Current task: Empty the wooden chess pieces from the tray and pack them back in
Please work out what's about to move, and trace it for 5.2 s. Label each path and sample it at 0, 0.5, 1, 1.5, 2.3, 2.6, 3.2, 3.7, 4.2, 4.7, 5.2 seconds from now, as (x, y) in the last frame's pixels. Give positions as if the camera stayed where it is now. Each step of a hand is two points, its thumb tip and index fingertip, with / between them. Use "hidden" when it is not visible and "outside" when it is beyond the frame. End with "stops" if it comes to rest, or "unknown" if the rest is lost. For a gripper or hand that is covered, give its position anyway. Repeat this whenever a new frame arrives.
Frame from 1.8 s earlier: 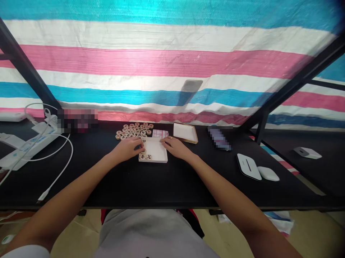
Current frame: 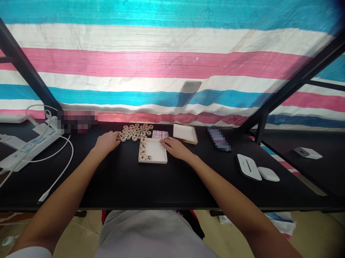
round wooden chess piece: (118, 138) (118, 137) (143, 147) (145, 147) (143, 146) stops
round wooden chess piece: (119, 133) (119, 133) (119, 133) (119, 133) (119, 133) (119, 133) (120, 134) (118, 136) (138, 141) (143, 149) (143, 152)
left hand: (120, 140)/(119, 137) (118, 139)/(117, 140) (144, 149)/(143, 148) (146, 151)/(148, 151) (144, 149)/(143, 149) (138, 140)/(138, 139) (123, 137)/(121, 136) (118, 137)/(119, 137) (139, 145)/(138, 144) (144, 151)/(143, 151) (152, 166)/(153, 159)

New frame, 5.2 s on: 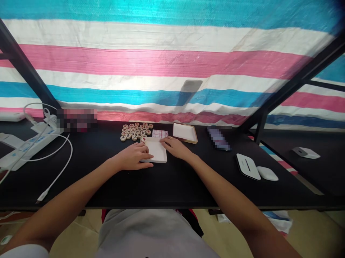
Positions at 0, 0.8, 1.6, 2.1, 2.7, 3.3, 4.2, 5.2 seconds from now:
round wooden chess piece: (123, 138) (123, 138) (139, 143) (147, 151) hidden hidden (149, 151) (149, 151)
round wooden chess piece: (128, 136) (128, 136) (128, 136) (128, 136) (128, 136) (128, 136) (128, 137) (140, 143)
left hand: (152, 165)/(153, 158) (124, 140)/(123, 136) (142, 147)/(140, 146) (149, 153)/(150, 153) (152, 158)/(155, 151) (152, 163)/(153, 158) (128, 140)/(129, 137) (142, 148)/(140, 146)

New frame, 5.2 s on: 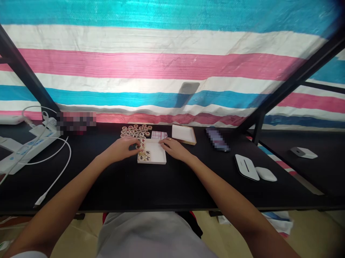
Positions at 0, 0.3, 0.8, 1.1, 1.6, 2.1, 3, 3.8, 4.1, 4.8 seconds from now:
round wooden chess piece: (139, 145) (149, 153) (148, 149) (147, 147) (147, 148) (148, 148) hidden hidden (148, 148) (148, 148)
left hand: (141, 150)/(139, 148) (151, 157)/(149, 157) (154, 158)/(154, 159) (149, 148)/(149, 148) (148, 151)/(149, 150) (148, 152)/(148, 150) (155, 167)/(152, 163) (152, 159)/(154, 152) (130, 138)/(131, 132) (127, 139)/(125, 138)

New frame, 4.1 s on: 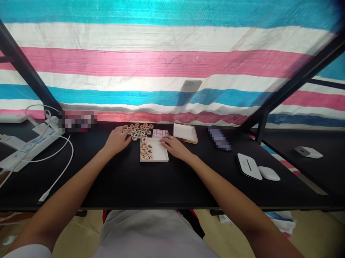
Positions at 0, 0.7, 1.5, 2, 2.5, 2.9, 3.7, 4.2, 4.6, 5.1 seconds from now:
round wooden chess piece: (125, 135) (125, 135) (144, 153) stops
round wooden chess piece: (134, 138) (134, 138) (134, 138) (134, 138) (133, 138) (133, 138) (150, 145) (151, 144) (150, 143) hidden
left hand: (131, 136)/(132, 130) (128, 137)/(126, 137) (146, 156)/(142, 159) (128, 137)/(129, 132) (135, 140)/(134, 141) (135, 141)/(134, 141) (152, 144)/(150, 146) (148, 144)/(147, 144) (148, 146)/(149, 144) (149, 148)/(149, 147)

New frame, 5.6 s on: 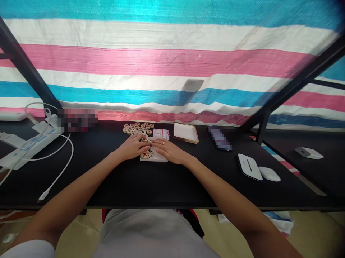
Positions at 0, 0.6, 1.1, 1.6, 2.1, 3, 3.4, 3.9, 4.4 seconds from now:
round wooden chess piece: hidden hidden hidden (132, 133) (132, 136) (148, 147) (153, 149) (162, 141) (163, 140)
left hand: (149, 148)/(150, 147) (149, 147)/(151, 146) (149, 147)/(152, 141) (131, 137)/(132, 134) (135, 139)/(132, 139) (151, 151)/(148, 150) (155, 152)/(147, 154) (137, 136)/(136, 138) (141, 141)/(139, 140)
right hand: (155, 150)/(148, 144) (153, 151)/(148, 145) (155, 149)/(149, 144) (158, 145)/(155, 143) (158, 145)/(155, 144) (158, 146)/(154, 143) (155, 149)/(155, 147) (164, 141)/(164, 142) (165, 141)/(164, 141)

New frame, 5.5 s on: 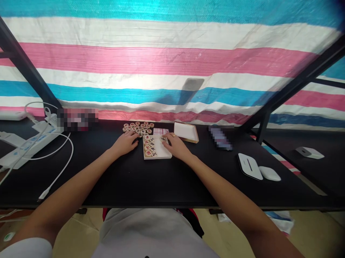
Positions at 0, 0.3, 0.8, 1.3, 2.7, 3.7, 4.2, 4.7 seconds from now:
round wooden chess piece: (163, 139) (163, 139) (162, 140) (161, 141) (158, 145) (155, 143) stops
right hand: (164, 142)/(161, 138) (163, 142)/(161, 141) (163, 142)/(161, 140) (161, 142)/(159, 142) (159, 147)/(156, 146) (160, 148)/(157, 147) (161, 147)/(154, 146) (159, 149)/(155, 145)

